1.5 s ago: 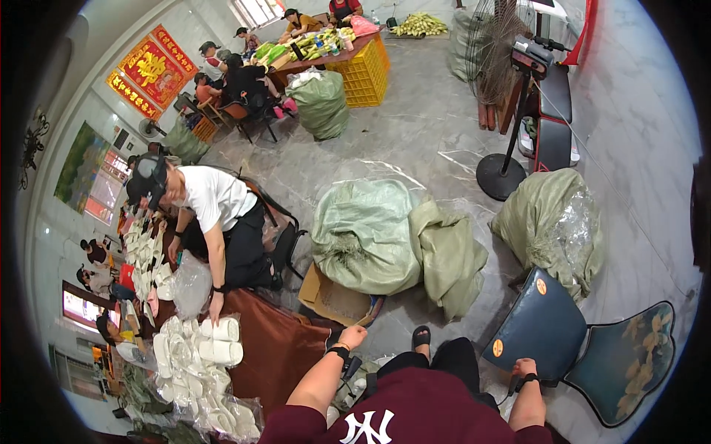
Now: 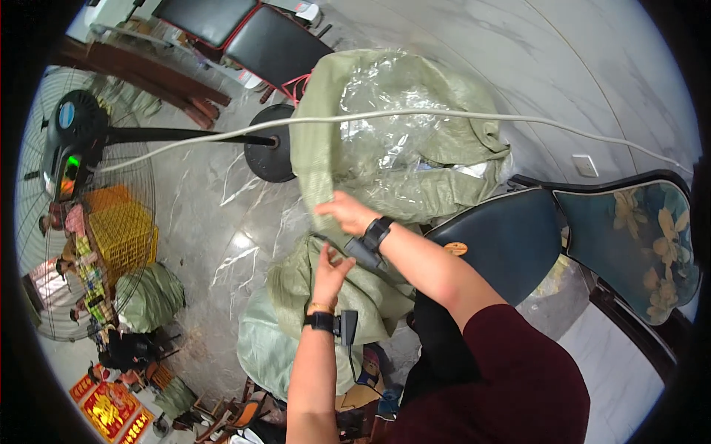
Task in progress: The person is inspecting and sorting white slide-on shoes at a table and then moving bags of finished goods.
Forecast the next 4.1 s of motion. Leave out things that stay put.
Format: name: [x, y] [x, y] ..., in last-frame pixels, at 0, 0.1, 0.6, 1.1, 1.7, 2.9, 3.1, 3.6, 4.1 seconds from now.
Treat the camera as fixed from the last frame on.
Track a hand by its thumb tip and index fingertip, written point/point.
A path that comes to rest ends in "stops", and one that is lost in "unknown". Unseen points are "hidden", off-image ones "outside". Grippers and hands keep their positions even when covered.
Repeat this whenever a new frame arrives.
olive woven sack with clear plastic and white shoes: [398, 135] [396, 145] [383, 171] [383, 179] [378, 193] [354, 199] stops
limp olive woven sack: [344, 294] [344, 294] [344, 294] [344, 294] [344, 294] [344, 294] [344, 294] [329, 290] [325, 308]
left hand: [347, 260]/[341, 251] [343, 245]/[336, 237] [273, 244]/[288, 230] [276, 247]/[293, 235] [288, 290]/[295, 290] [366, 372]/[368, 369] [383, 372]/[384, 369] [397, 374]/[401, 370] [380, 377]/[384, 372]
right hand: [318, 209]/[311, 202] [306, 222]/[295, 213] [422, 194]/[435, 173] [458, 246]/[464, 229] [449, 252]/[455, 242] [378, 290]/[378, 277] [333, 314]/[318, 303] [352, 307]/[350, 300] [342, 334]/[341, 325]

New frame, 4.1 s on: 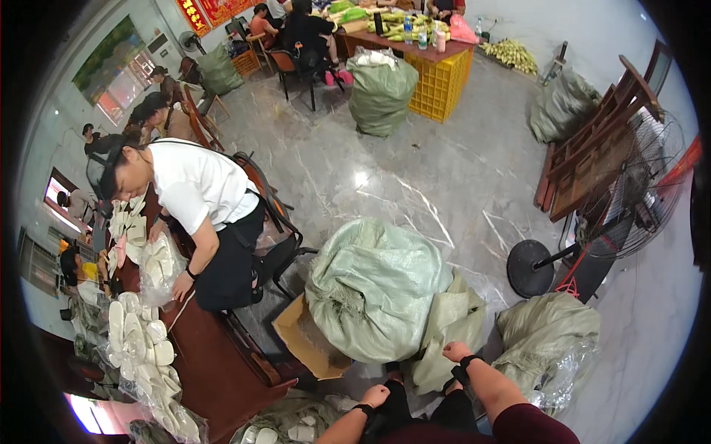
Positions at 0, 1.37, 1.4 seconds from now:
limp olive woven sack: [450, 331] [469, 316] [467, 317]
right hand: [445, 353]/[446, 349] [490, 318]/[493, 317] [489, 317]/[491, 317]

